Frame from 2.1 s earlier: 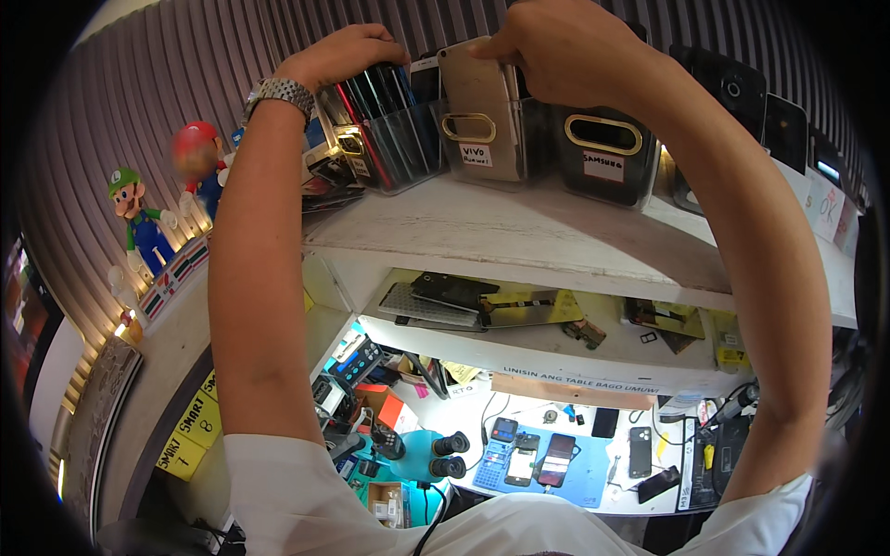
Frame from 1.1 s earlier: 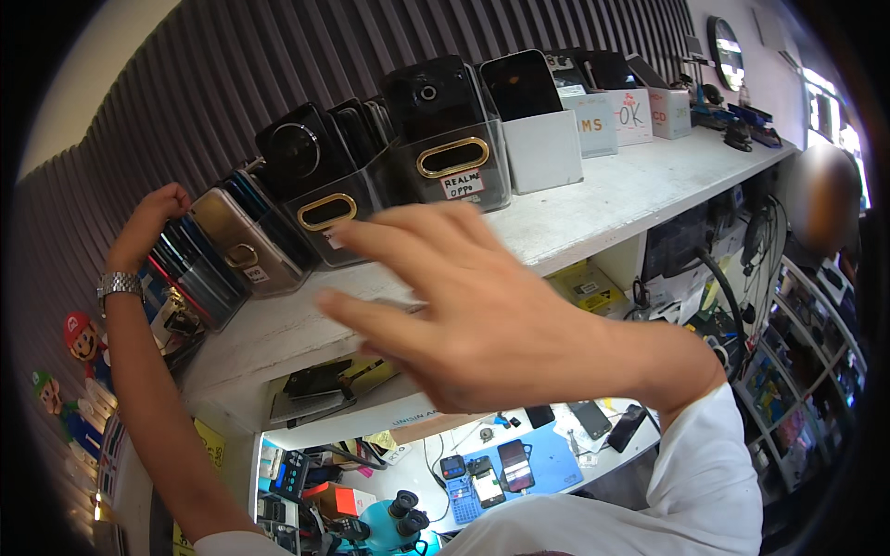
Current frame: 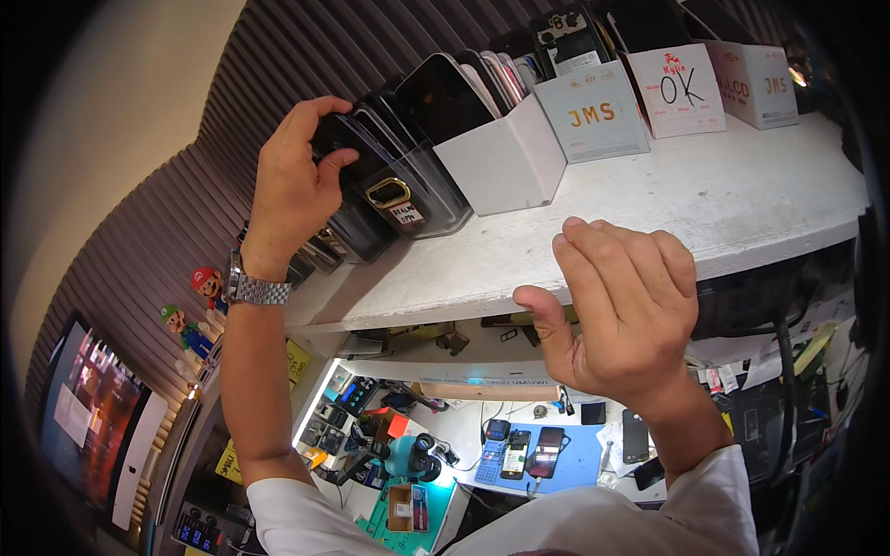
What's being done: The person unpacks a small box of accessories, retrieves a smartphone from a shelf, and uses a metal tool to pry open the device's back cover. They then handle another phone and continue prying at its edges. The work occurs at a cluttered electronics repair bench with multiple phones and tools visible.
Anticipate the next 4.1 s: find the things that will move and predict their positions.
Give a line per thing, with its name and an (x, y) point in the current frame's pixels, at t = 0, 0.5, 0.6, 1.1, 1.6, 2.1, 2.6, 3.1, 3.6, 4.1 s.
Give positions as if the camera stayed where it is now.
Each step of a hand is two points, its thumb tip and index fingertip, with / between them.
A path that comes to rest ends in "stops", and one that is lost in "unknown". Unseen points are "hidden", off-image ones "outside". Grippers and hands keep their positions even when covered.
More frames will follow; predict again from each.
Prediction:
black phone with small camera ring: (356, 158) (341, 132) (337, 125) (320, 87) (322, 92) (312, 96) (297, 104) (297, 121) (344, 127) (366, 143)
left hand: (344, 154)/(344, 111) (322, 113)/(310, 69) (313, 108)/(302, 63) (265, 62)/(269, 57) (266, 76)/(273, 81) (247, 79)/(257, 78) (233, 77)/(237, 62) (229, 82)/(229, 60) (289, 79)/(281, 59) (315, 108)/(304, 72)

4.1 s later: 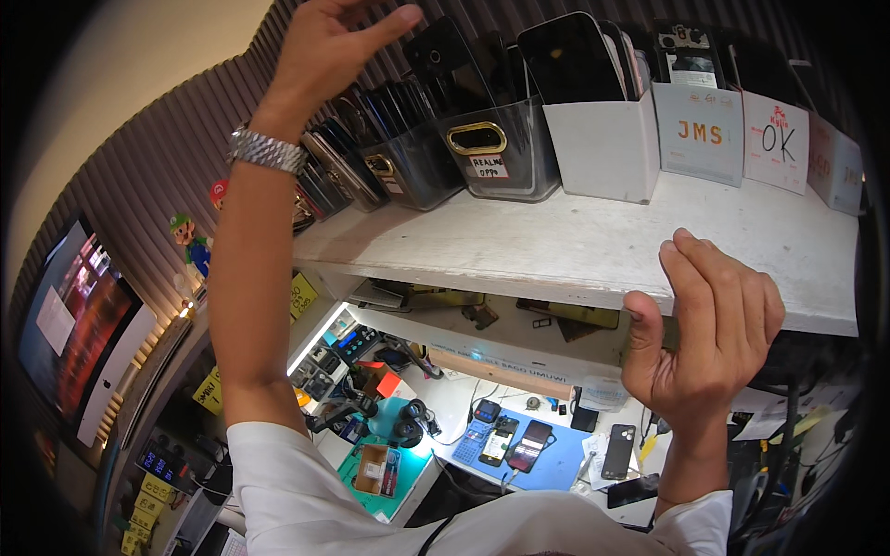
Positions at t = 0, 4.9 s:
black smartphone with large round camera: (357, 122) (468, 481)
left hand: (408, 27)/outside (449, 461)/(469, 466)

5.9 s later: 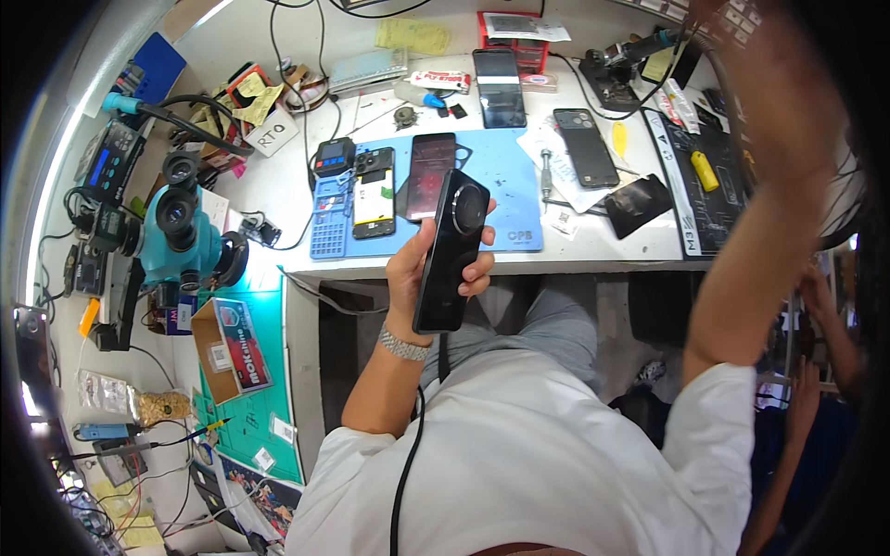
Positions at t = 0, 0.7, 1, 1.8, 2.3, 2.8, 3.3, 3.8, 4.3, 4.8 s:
black smartphone with large round camera: (451, 253) (494, 290) (496, 291) (486, 318) (447, 286) (450, 266) (463, 268) (455, 268) (448, 266) (439, 268)
thin metal pry tool: (623, 170) (623, 170) (623, 170) (623, 170) (620, 169) (658, 178) (577, 279) (561, 278) (539, 295) (541, 289)
left hand: (417, 221)/(485, 206) (513, 294)/(519, 242) (519, 296)/(521, 247) (486, 311)/(493, 266) (415, 273)/(451, 240) (435, 266)/(445, 250) (452, 260)/(449, 244) (472, 271)/(444, 239) (473, 269)/(439, 245) (472, 267)/(425, 244)
right hand: (587, 104)/(614, 6) (521, 258)/(533, 218) (527, 254)/(534, 226) (520, 278)/(521, 264) (635, 177)/(629, 170) (683, 214)/(680, 207) (519, 278)/(531, 266) (502, 276)/(514, 263) (497, 275)/(508, 273) (488, 276)/(502, 272)

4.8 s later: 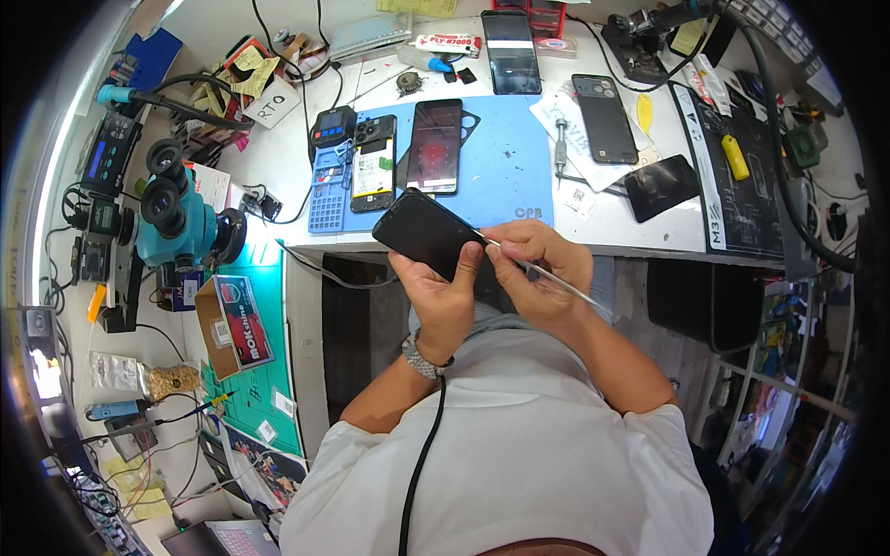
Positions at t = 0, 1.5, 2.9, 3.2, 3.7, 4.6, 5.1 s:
black smartphone with large round camera: (439, 245) (449, 245) (461, 254) (471, 272) (491, 321) (495, 328) (500, 326)
thin metal pry tool: (548, 275) (545, 276) (562, 212) (567, 213) (557, 332) (535, 335) (535, 338)
left hand: (475, 246)/(425, 219) (491, 256)/(441, 223) (504, 270)/(450, 224) (494, 288)/(479, 230) (481, 330)/(528, 295) (510, 346)/(523, 299) (508, 344)/(519, 292)
right hand: (491, 257)/(506, 254) (492, 256)/(505, 252) (490, 207)/(506, 209) (506, 204)/(517, 204) (523, 304)/(536, 268) (535, 301)/(533, 293) (532, 304)/(534, 295)

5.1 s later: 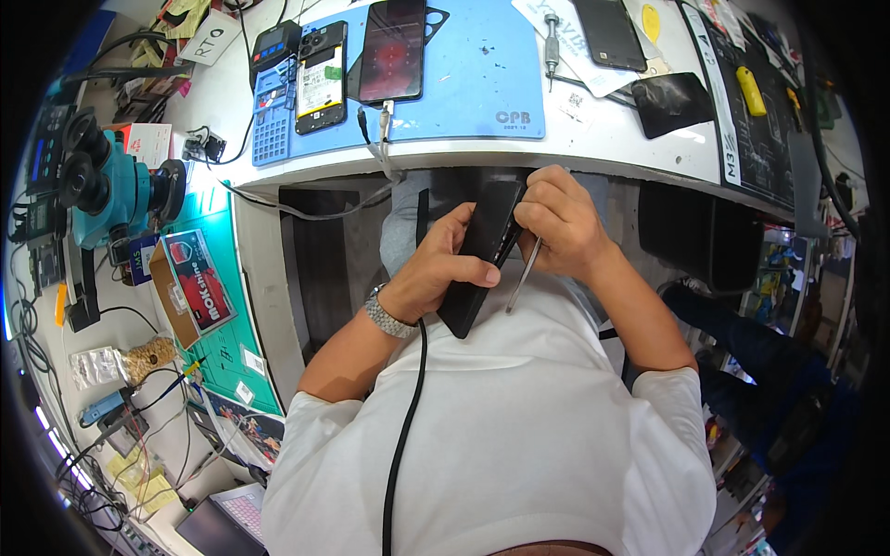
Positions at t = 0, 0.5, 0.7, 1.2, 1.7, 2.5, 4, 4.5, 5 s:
black smartphone with large round camera: (483, 256) (483, 254) (480, 250) (450, 227) (445, 224) (446, 217) (477, 210) (261, 113) (230, 102)
thin metal pry tool: (526, 271) (528, 275) (522, 265) (621, 251) (568, 244) (567, 214) (514, 209) (515, 225) (566, 187)
left hand: (493, 277)/(503, 214) (492, 279)/(497, 204) (489, 271)/(488, 196) (479, 250)/(439, 173) (477, 245)/(433, 171) (479, 236)/(431, 167) (431, 229)/(431, 207) (237, 122)/(246, 110) (215, 106)/(218, 109)
right hand: (520, 228)/(523, 218) (520, 229)/(522, 217) (517, 218)/(517, 205) (586, 242)/(524, 208) (505, 239)/(513, 226) (525, 212)/(526, 202) (511, 208)/(489, 192) (484, 208)/(500, 160) (571, 197)/(588, 177)

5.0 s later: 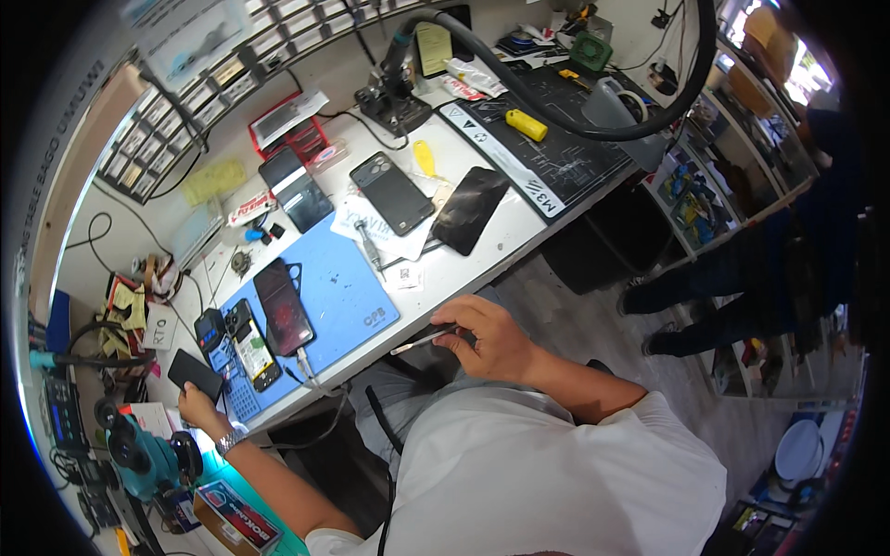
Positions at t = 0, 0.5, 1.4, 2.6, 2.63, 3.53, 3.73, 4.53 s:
thin metal pry tool: (431, 338) (493, 250) (518, 226) (536, 209) stops
left hand: (186, 382)/(189, 384) (186, 385)/(176, 397) (187, 416)/(182, 411) (192, 409)/(191, 401) (192, 409)/(192, 401) (195, 403)/(195, 397) (253, 371)/(247, 368) (257, 336)/(254, 335)
right hand: (440, 340)/(439, 321) (501, 257)/(504, 248) (511, 229)/(513, 215) (522, 212)/(526, 204) stops

